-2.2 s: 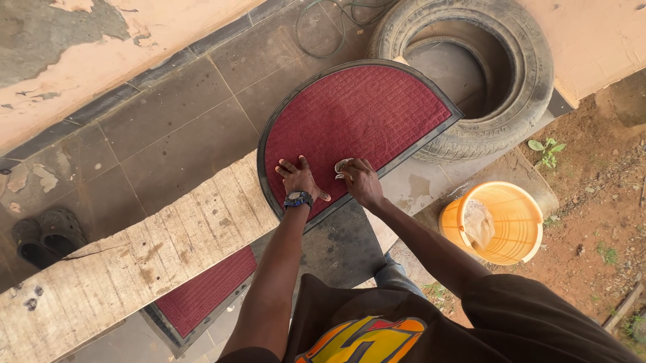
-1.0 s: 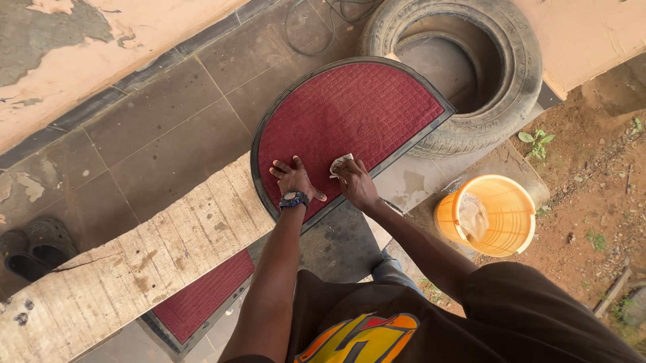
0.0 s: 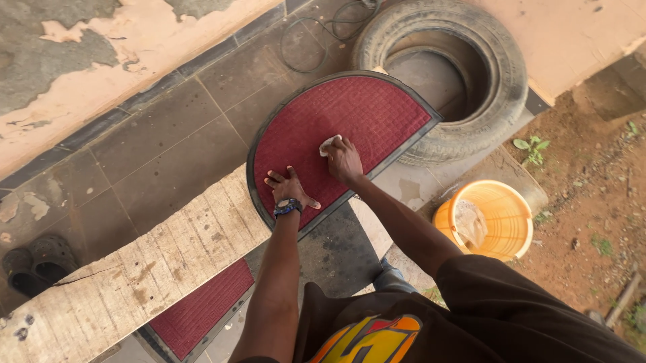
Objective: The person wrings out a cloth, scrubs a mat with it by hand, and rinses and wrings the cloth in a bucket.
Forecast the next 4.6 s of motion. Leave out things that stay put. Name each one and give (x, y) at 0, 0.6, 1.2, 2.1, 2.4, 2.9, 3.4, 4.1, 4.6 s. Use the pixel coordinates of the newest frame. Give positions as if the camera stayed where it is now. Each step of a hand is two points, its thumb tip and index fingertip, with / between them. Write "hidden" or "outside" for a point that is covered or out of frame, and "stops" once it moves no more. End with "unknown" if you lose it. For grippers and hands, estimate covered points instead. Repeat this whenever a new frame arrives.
small grey cloth: (330, 145) (339, 168) (328, 166) (333, 178) (339, 165) (359, 164) (353, 141) (355, 149) (358, 167)
right hand: (331, 154)/(324, 150) (344, 167)/(339, 167) (336, 169)/(331, 166) (339, 184)/(336, 179) (347, 165)/(341, 164) (363, 164)/(361, 163) (356, 137)/(357, 132) (356, 142)/(356, 140) (361, 166)/(361, 163)

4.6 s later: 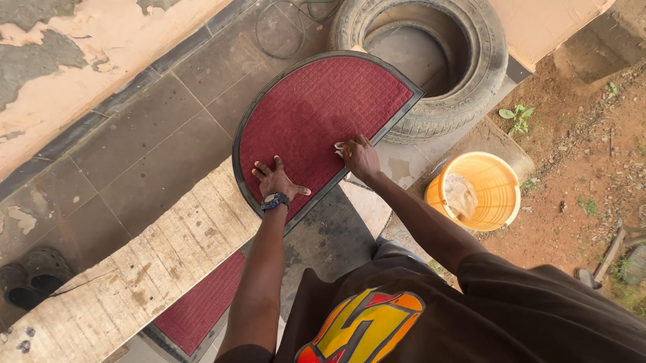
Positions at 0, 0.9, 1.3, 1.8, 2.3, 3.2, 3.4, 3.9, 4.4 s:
small grey cloth: (341, 149) (316, 125) (334, 154) (303, 123) (300, 128) (272, 118) (266, 112) (293, 172) (279, 149)
right hand: (344, 148)/(343, 145) (322, 125)/(317, 119) (340, 157)/(334, 149) (314, 122)/(303, 118) (314, 140)/(302, 126) (279, 117)/(273, 115) (270, 111)/(268, 109) (313, 177)/(291, 168) (287, 151)/(277, 145)

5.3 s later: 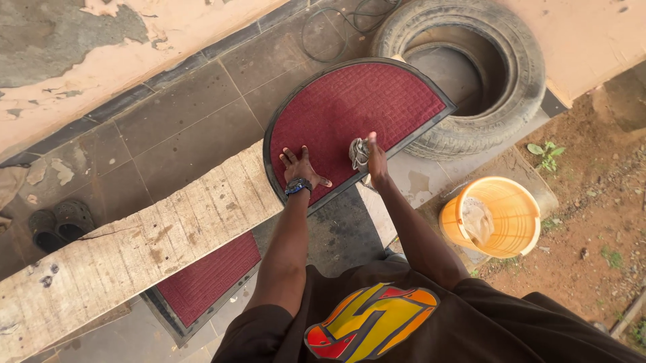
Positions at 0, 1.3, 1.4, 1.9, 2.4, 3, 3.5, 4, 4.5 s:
small grey cloth: (358, 153) (345, 188) (337, 176) (331, 158) (284, 164) (280, 139) (277, 132) (297, 121) (302, 115)
red semicircular doormat with black rim: (350, 123) (354, 136) stops
left hand: (332, 185)/(302, 144) (320, 198)/(293, 162) (319, 199)/(293, 162) (314, 198)/(292, 163) (315, 194)/(295, 180) (314, 197)/(290, 169) (314, 197)/(288, 170) (317, 194)/(290, 168) (318, 196)/(293, 167)
right hand: (374, 136)/(359, 146) (353, 173)/(354, 184) (349, 161)/(345, 169) (331, 161)/(332, 143) (293, 166)/(279, 159) (277, 154)/(276, 151) (287, 138)/(282, 133) (301, 127)/(302, 110) (312, 124)/(305, 114)

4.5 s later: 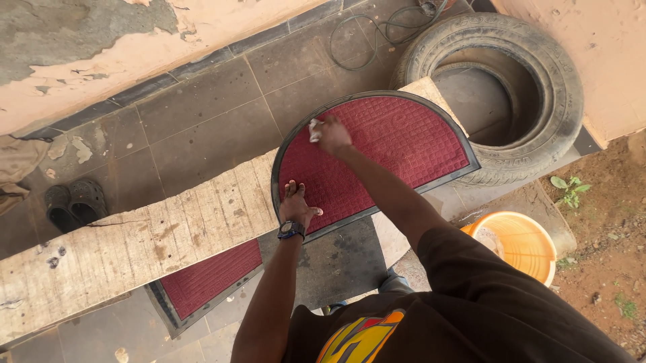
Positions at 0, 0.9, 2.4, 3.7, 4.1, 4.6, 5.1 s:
small grey cloth: (316, 130) (313, 166) stops
left hand: (323, 214)/(300, 182) (323, 214)/(300, 182) (325, 214)/(302, 184) (326, 216)/(303, 184) (325, 216)/(302, 185) (324, 215)/(302, 185) (368, 211)/(354, 181)
right hand: (325, 139)/(319, 129) (325, 171)/(317, 160) (357, 117)/(357, 112) (360, 115)/(361, 116) (368, 117)/(368, 118) (386, 158)/(380, 160) (408, 190)/(404, 198)

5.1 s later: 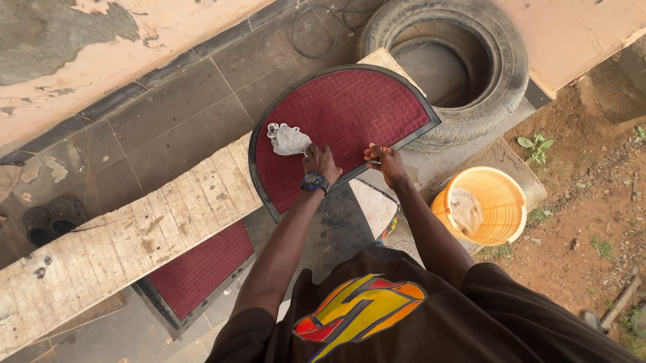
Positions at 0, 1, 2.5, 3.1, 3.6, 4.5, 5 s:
small grey cloth: (289, 140) (280, 135) (363, 195) (348, 184) (349, 187) (361, 197) (357, 211)
left hand: (340, 171)/(323, 145) (329, 144)/(307, 114) (366, 199)/(368, 192) (352, 188)/(346, 171) (353, 189)/(346, 173) (360, 192)/(362, 192) (349, 205)/(350, 200)
right hand: (373, 146)/(371, 155) (379, 223)/(375, 203) (379, 155)/(368, 161) (354, 152)/(355, 152) (379, 174)/(377, 183) (362, 205)/(364, 197) (363, 210)/(363, 212)

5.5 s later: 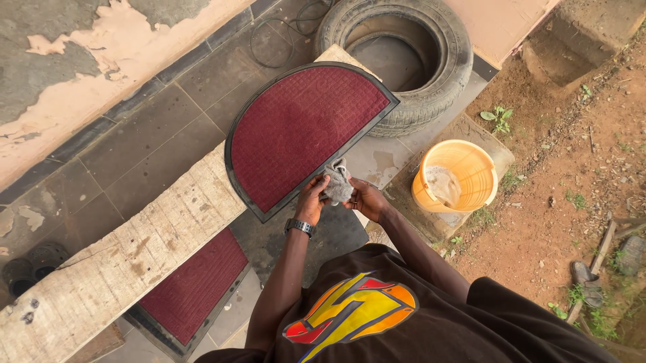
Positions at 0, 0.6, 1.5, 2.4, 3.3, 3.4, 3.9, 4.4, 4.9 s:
small grey cloth: (338, 184) (341, 191) (397, 197) (450, 186) (431, 181) (434, 183) (427, 197) (429, 219) (430, 192)
left hand: (328, 179)/(330, 176) (338, 185)/(338, 183) (405, 191)/(407, 183) (445, 180)/(442, 172) (445, 192)/(443, 189) (452, 191)/(449, 186) (447, 195)/(443, 190) (417, 199)/(413, 207) (421, 181)/(423, 181)
right hand: (353, 177)/(344, 184) (355, 176)/(360, 190) (415, 193)/(408, 200) (452, 190)/(447, 199) (438, 180)/(440, 175) (430, 188)/(430, 176) (417, 203)/(416, 200) (444, 208)/(436, 208) (445, 181)/(444, 181)

